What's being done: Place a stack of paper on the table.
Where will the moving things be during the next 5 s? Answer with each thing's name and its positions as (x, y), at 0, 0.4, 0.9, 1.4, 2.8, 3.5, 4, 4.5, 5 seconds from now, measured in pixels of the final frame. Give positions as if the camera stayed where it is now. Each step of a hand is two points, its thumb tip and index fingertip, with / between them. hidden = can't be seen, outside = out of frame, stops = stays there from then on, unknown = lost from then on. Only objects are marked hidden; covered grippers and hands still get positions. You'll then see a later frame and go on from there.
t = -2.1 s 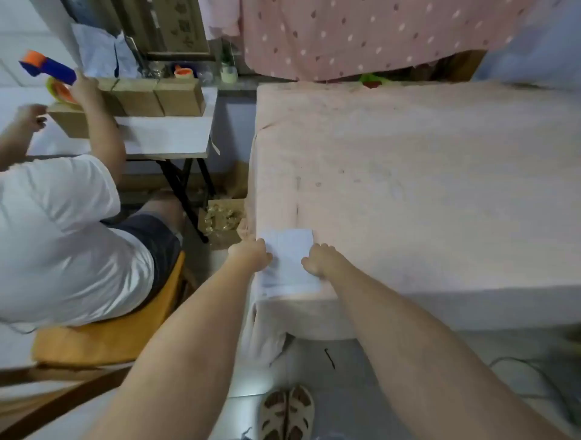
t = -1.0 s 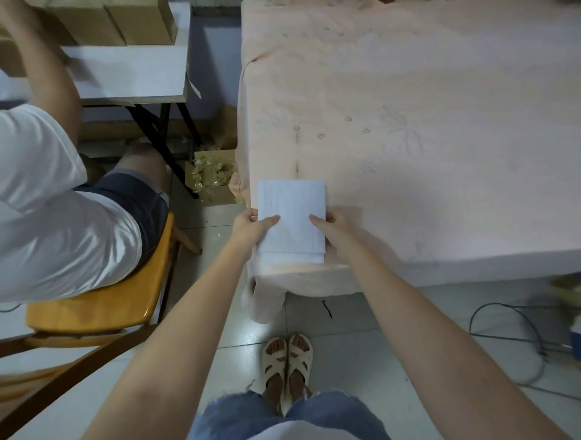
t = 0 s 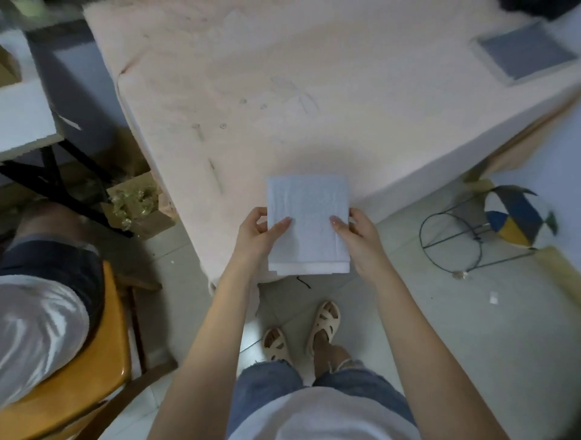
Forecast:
stack of white paper: (308, 224) (391, 201) (483, 182) (529, 154) outside (505, 50) (478, 52) (463, 62) (460, 70)
left hand: (290, 218)/(279, 216) (378, 191)/(364, 188) (473, 170)/(461, 164) (524, 141)/(511, 137) (576, 59)/(560, 60) (498, 46)/(487, 49) (470, 49)/(464, 51) (454, 59)/(444, 62) (452, 69)/(434, 76)
right hand: (331, 215)/(333, 213) (414, 200)/(415, 199) (505, 183)/(504, 182) (550, 160)/(553, 161) outside (519, 43)/(518, 42) (488, 49)/(486, 46) (476, 60)/(467, 44) (474, 71)/(469, 52)

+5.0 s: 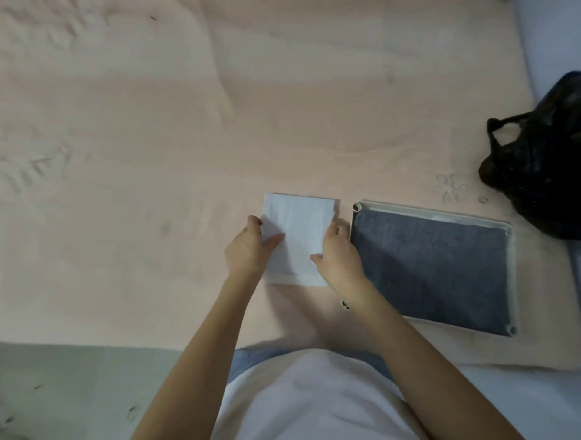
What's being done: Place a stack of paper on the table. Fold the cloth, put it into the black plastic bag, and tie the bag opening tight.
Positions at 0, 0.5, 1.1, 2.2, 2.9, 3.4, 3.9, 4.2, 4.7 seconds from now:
left hand: (279, 233)/(256, 228) (291, 231)/(284, 209) (285, 218)/(280, 196) (298, 223)/(291, 197) (297, 221)/(291, 199) (297, 222)/(292, 201) (293, 225)/(283, 203) (366, 250)/(355, 221) (379, 263)/(354, 237)
right hand: (311, 254)/(335, 220) (300, 231)/(313, 204) (303, 225)/(319, 199) (303, 220)/(314, 192) (303, 219)/(315, 192) (304, 218)/(316, 191) (308, 231)/(320, 203) (427, 240)/(447, 215) (492, 270)/(510, 245)

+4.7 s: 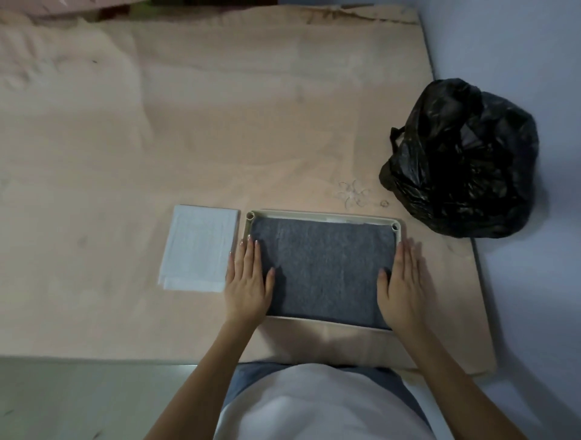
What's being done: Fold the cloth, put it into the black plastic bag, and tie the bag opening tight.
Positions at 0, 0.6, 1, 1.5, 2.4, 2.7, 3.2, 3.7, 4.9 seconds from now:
gray cloth with white backing: (324, 270) (324, 270) (324, 270) (304, 264) (290, 264) stops
left hand: (271, 267)/(253, 244) (335, 265)/(337, 238) (344, 260)/(339, 231) (361, 242)/(350, 228) (292, 246)/(284, 231) (315, 252)/(310, 224) (313, 252)/(308, 226) (310, 250)/(301, 224) (309, 287)/(307, 242)
right hand: (383, 271)/(403, 246) (380, 290)/(390, 289) (374, 289)/(391, 286) (348, 288)/(358, 286) (312, 276)/(318, 244) (311, 277)/(321, 249) (321, 260)/(326, 235) (317, 249)/(323, 226) (312, 286)/(321, 247)

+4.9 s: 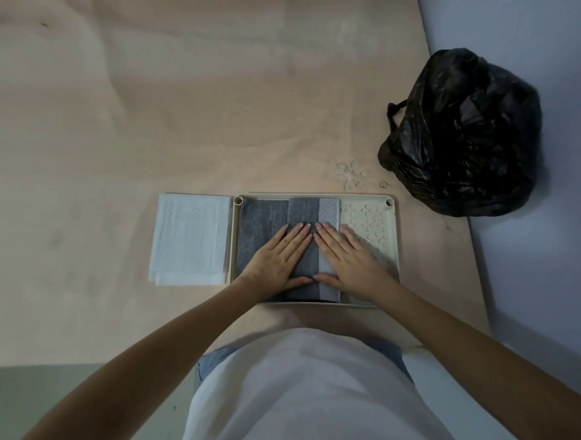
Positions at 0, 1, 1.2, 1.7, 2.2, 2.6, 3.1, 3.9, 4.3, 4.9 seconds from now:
gray cloth with white backing: (290, 249) (305, 248) (304, 248) (306, 248) (306, 247) (319, 248) (337, 250) (342, 249) (336, 249) (313, 248)
left hand: (313, 274)/(307, 227) (319, 286)/(318, 236) (319, 285)/(318, 237) (256, 222)/(250, 207) (265, 217)/(260, 214) (292, 211)/(284, 206) (338, 207)/(322, 204) (349, 251)/(347, 216) (344, 254)/(342, 216) (321, 252)/(313, 215)
right hand: (314, 272)/(321, 232) (336, 289)/(346, 245) (337, 290)/(343, 240) (264, 262)/(291, 255) (249, 261)/(284, 263) (289, 261)/(305, 273) (339, 262)/(352, 280) (360, 267)/(368, 261) (350, 254)/(358, 246) (315, 236)/(320, 205)

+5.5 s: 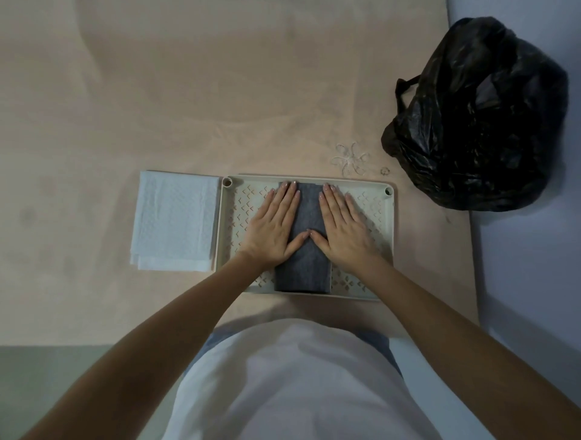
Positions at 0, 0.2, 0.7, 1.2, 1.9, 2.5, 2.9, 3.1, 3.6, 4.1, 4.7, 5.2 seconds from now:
gray cloth with white backing: (303, 238) (303, 238) (303, 238) (303, 238) (303, 238) (303, 236) (306, 236) (307, 233) (310, 234) (309, 251) (308, 254) (307, 258)
left hand: (308, 231)/(295, 192) (308, 229)/(295, 192) (308, 249)/(302, 210) (303, 267)/(301, 227) (297, 279)/(300, 229) (293, 227)/(273, 203) (287, 225)/(281, 213) (285, 218)/(285, 215) (274, 196)/(283, 220) (291, 247)/(284, 225) (302, 259)/(289, 225) (298, 284)/(293, 232)
right hand: (309, 229)/(325, 194) (318, 232)/(334, 195) (309, 257)/(317, 217) (305, 284)/(312, 230) (307, 284)/(310, 230) (308, 228)/(324, 224) (314, 233)/(328, 231) (319, 230)/(327, 228) (350, 192)/(331, 220) (324, 250)/(325, 227) (320, 267)/(327, 229) (317, 284)/(326, 226)

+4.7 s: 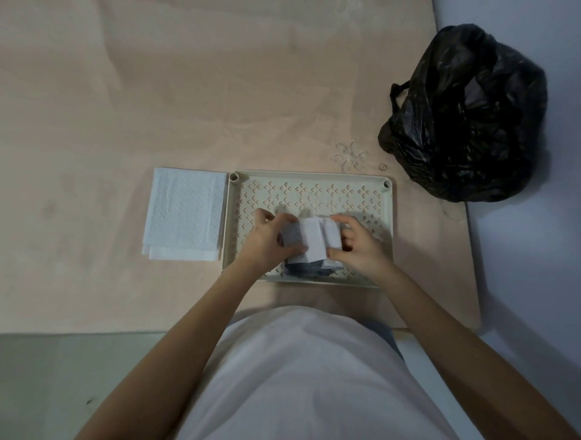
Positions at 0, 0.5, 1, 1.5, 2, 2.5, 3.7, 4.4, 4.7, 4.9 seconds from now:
gray cloth with white backing: (311, 244) (310, 248) (306, 221) (307, 223) (307, 223) (307, 223) (307, 223) (306, 223) (315, 214) (320, 206)
left hand: (305, 247)/(293, 216) (301, 270)/(296, 222) (296, 246)/(304, 212) (288, 243)/(315, 230) (306, 208)/(301, 181) (304, 218)/(296, 194) (305, 226)/(296, 198) (306, 220)/(293, 214) (306, 212)/(299, 197) (310, 203)/(301, 190)
right hand: (323, 255)/(329, 220) (320, 272)/(327, 217) (317, 241)/(326, 196) (323, 249)/(321, 220) (319, 252)/(320, 222) (301, 211)/(307, 181) (313, 225)/(319, 199) (311, 224)/(329, 190) (321, 209)/(330, 194) (325, 210)/(330, 202)

